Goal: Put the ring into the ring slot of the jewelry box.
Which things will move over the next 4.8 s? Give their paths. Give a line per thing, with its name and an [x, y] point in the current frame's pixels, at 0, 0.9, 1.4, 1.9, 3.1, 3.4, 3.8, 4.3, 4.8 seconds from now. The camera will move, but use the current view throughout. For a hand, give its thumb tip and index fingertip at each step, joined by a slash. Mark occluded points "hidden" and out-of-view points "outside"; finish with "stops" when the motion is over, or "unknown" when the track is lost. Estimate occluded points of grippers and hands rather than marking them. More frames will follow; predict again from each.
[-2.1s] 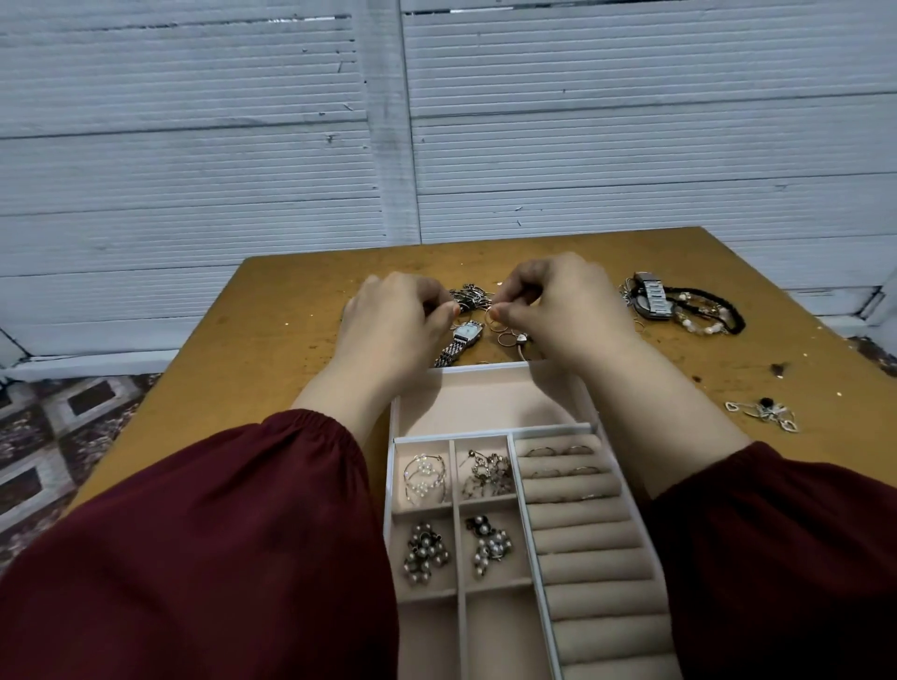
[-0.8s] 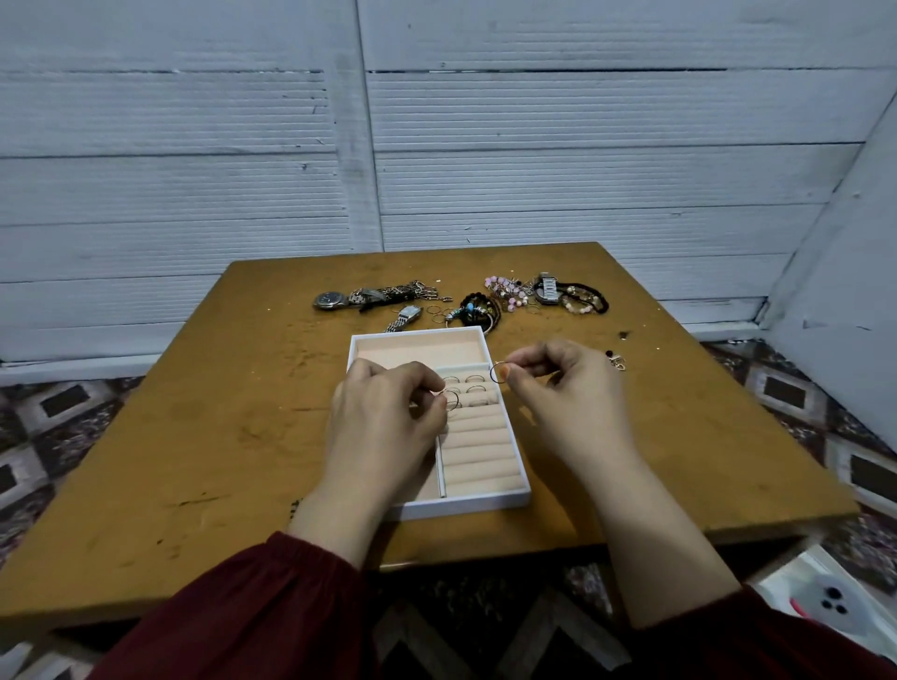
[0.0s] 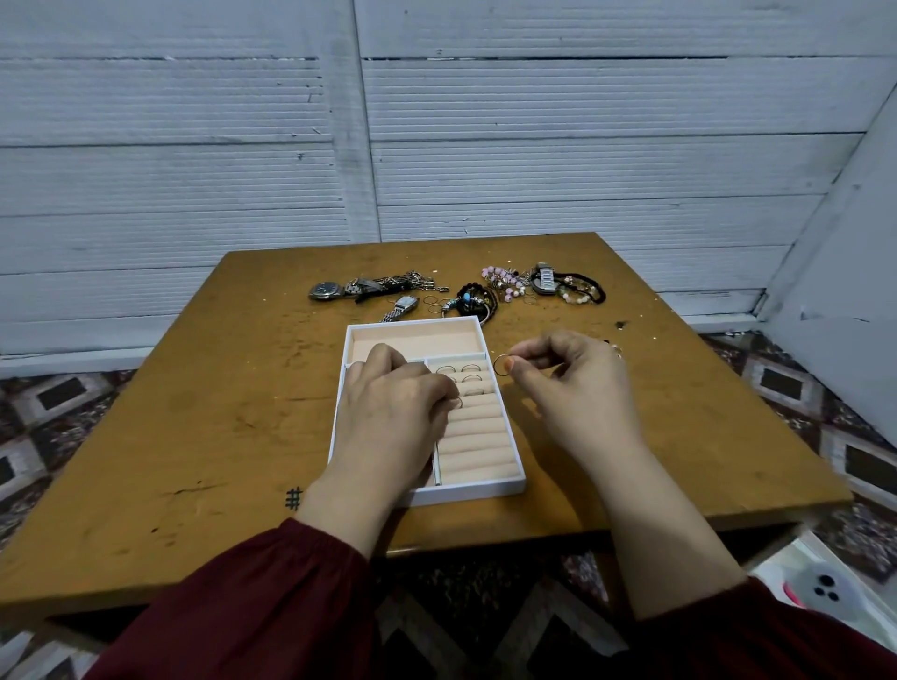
thin metal ring: [502, 365] [497, 371] [490, 381] [477, 400] stops
left hand: [449, 409]/[450, 399] [449, 387]/[448, 382] [439, 385]/[444, 384] [425, 375]/[432, 370] [420, 370]/[427, 367] [423, 373]/[427, 367] [420, 370]/[427, 367] [438, 356]/[446, 353] [421, 277]/[430, 275]
right hand: [510, 356]/[511, 358] [506, 362]/[506, 364] [500, 373]/[496, 373] [485, 380]/[483, 381] [478, 383]/[484, 393] [475, 383]/[486, 398] [503, 361]/[504, 358] [502, 351]/[500, 338] [498, 258]/[495, 253]

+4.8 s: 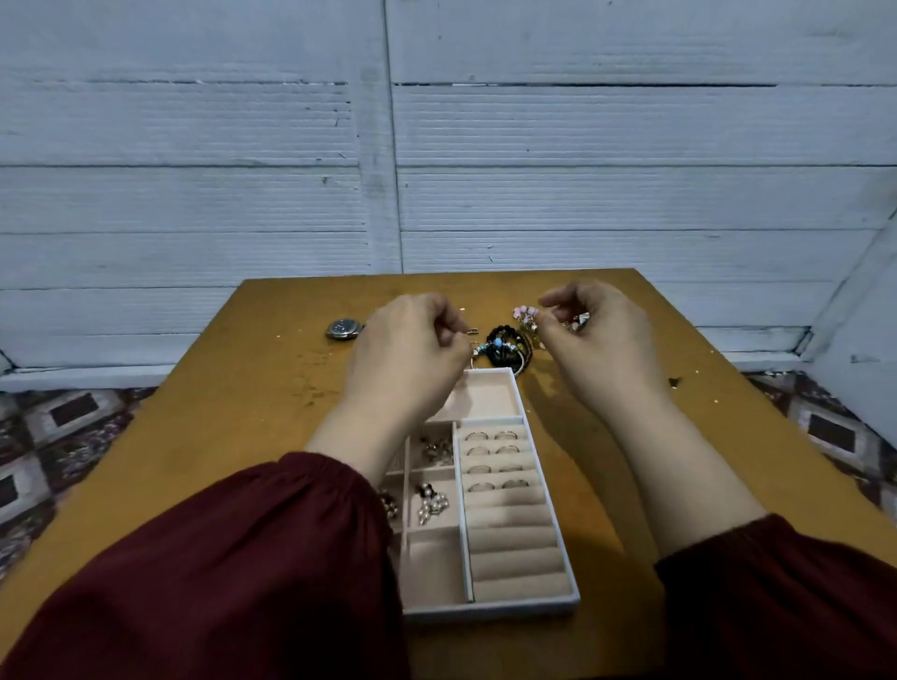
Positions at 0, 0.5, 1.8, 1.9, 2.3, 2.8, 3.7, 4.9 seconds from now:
thin metal ring: hidden [455, 341] [463, 350] [462, 350] [448, 333] [441, 335] [433, 336] [488, 505]
thin metal ring: hidden [462, 353] hidden hidden hidden [469, 353] [476, 338] [553, 487]
left hand: [454, 331]/[464, 330] [439, 326]/[445, 326] [467, 347]/[468, 340] [467, 348]/[465, 339] [447, 327]/[448, 322] [441, 328]/[439, 323] [435, 331]/[429, 327] [484, 493]/[481, 494]
right hand: [542, 311]/[539, 304] [484, 320]/[485, 321] [481, 324]/[476, 326] [478, 326]/[475, 325] [462, 340]/[480, 327] [467, 348]/[481, 346] [472, 333]/[481, 329] [558, 461]/[553, 462]

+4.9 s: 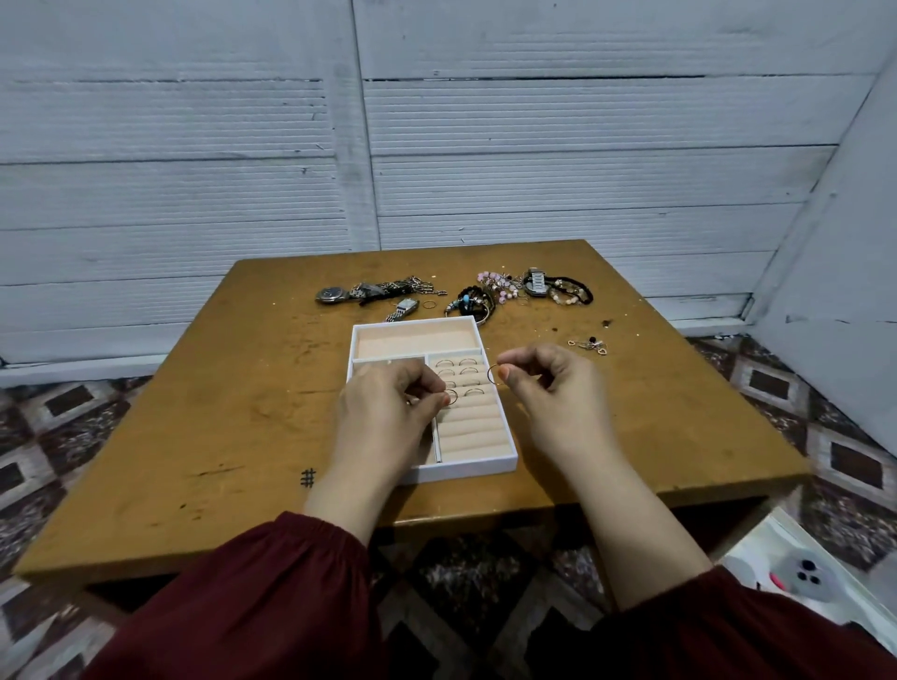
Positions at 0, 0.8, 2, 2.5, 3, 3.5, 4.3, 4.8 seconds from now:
thin metal ring: [495, 376] [494, 381] [477, 394] [473, 401] stops
left hand: [448, 392]/[445, 391] [455, 386]/[454, 381] [427, 379]/[435, 374] [427, 378]/[434, 373] [422, 378]/[429, 369] [426, 379]/[432, 372] [426, 375]/[434, 370] [423, 329]/[429, 326]
right hand: [501, 365]/[496, 362] [502, 371]/[495, 368] [484, 376]/[478, 373] [479, 385]/[474, 383] [485, 385]/[483, 386] [479, 390]/[487, 400] [508, 362]/[512, 362] [499, 335]/[504, 327]

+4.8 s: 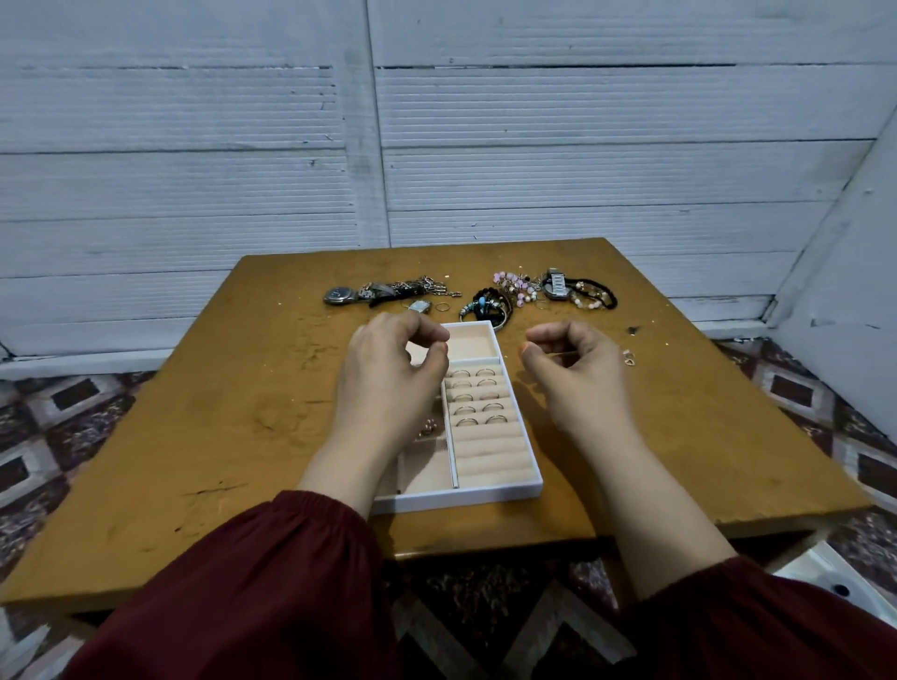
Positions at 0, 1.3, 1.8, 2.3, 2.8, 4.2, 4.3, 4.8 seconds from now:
thin metal ring: hidden [407, 301] [409, 303] hidden hidden [466, 407] [467, 416] [471, 432]
thin metal ring: [443, 307] [443, 307] [444, 306] [447, 281] [449, 277] [524, 395] [522, 401] [522, 404]
left hand: [439, 339]/[447, 336] [401, 296]/[402, 300] [410, 292]/[412, 291] [410, 301]/[413, 296] [409, 296]/[408, 291] [456, 410]/[460, 403] [451, 419]/[465, 411] [469, 420]/[476, 419]
right hand: [522, 346]/[528, 338] [434, 296]/[436, 290] [440, 303]/[442, 298] [444, 278]/[447, 275] [446, 273]/[449, 267] [525, 397]/[533, 389] stops

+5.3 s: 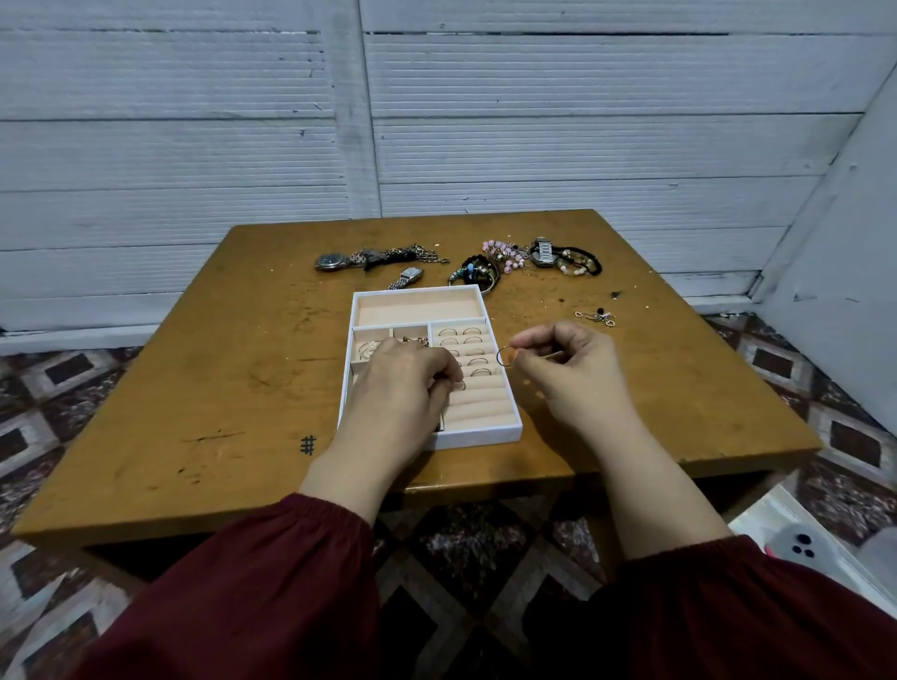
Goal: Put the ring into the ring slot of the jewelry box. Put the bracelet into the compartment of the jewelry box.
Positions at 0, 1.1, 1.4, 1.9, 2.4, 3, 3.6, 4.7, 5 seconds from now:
thin metal ring: [505, 358] [487, 378] [483, 383] [481, 383] [480, 383] [480, 382] [484, 383] hidden hidden
left hand: [448, 372]/[461, 374] [415, 354]/[433, 349] [415, 353]/[433, 348] [411, 351]/[431, 345] [409, 347]/[428, 342] [409, 348]/[427, 341] [421, 345]/[437, 341] [540, 252]/[553, 252] [533, 246]/[545, 246]
right hand: [510, 352]/[512, 346] [493, 371]/[487, 368] [490, 370]/[481, 370] [491, 379]/[478, 375] [485, 366]/[489, 373] [486, 368]/[489, 371] [499, 355]/[493, 361] [627, 271]/[620, 258] [609, 251]/[599, 245]

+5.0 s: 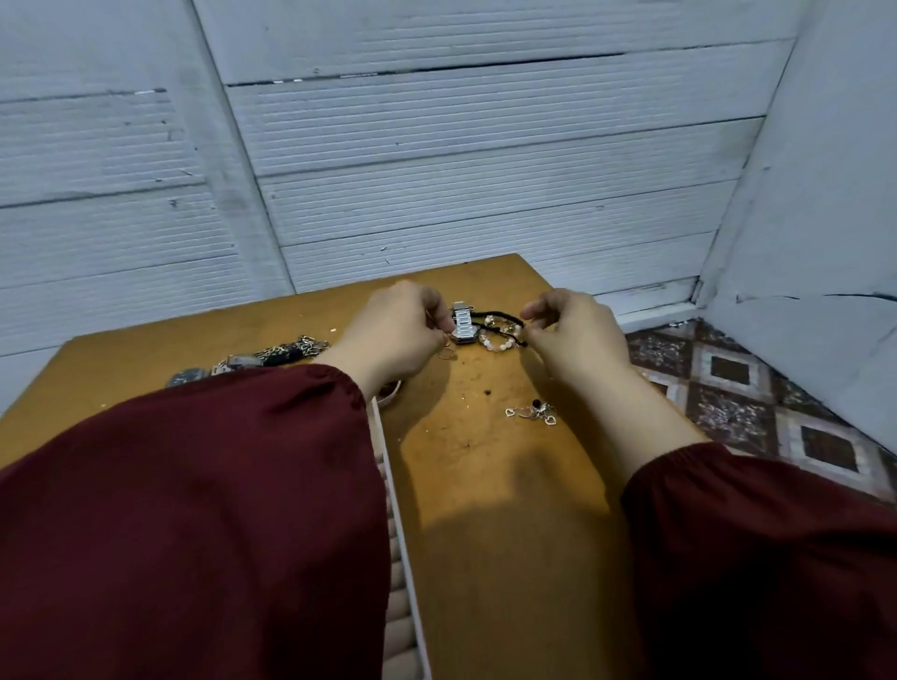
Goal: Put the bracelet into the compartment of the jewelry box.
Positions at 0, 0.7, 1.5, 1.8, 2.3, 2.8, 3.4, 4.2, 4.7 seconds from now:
pale beaded bracelet: [498, 335] [495, 333] [510, 318] [527, 314] [535, 313] [541, 311] [546, 306] [547, 303] [504, 296]
black cord bracelet: [496, 324] [496, 324] [496, 324] [496, 324] [496, 324] [513, 337] [511, 312] [516, 302] [449, 302]
left hand: [438, 334]/[452, 333] [419, 331]/[436, 331] [477, 360]/[475, 362] [517, 396]/[518, 391] [494, 343]/[498, 339] [509, 347]/[506, 342] [507, 307]/[500, 316] [510, 245]/[508, 255] [437, 230]/[442, 243]
right hand: [534, 324]/[521, 317] [501, 335]/[503, 333] [518, 290]/[514, 294] [533, 284]/[530, 287] [541, 284]/[540, 288] [547, 283]/[546, 284] [555, 275]/[553, 276] [556, 274]/[551, 276] [512, 261]/[513, 263]

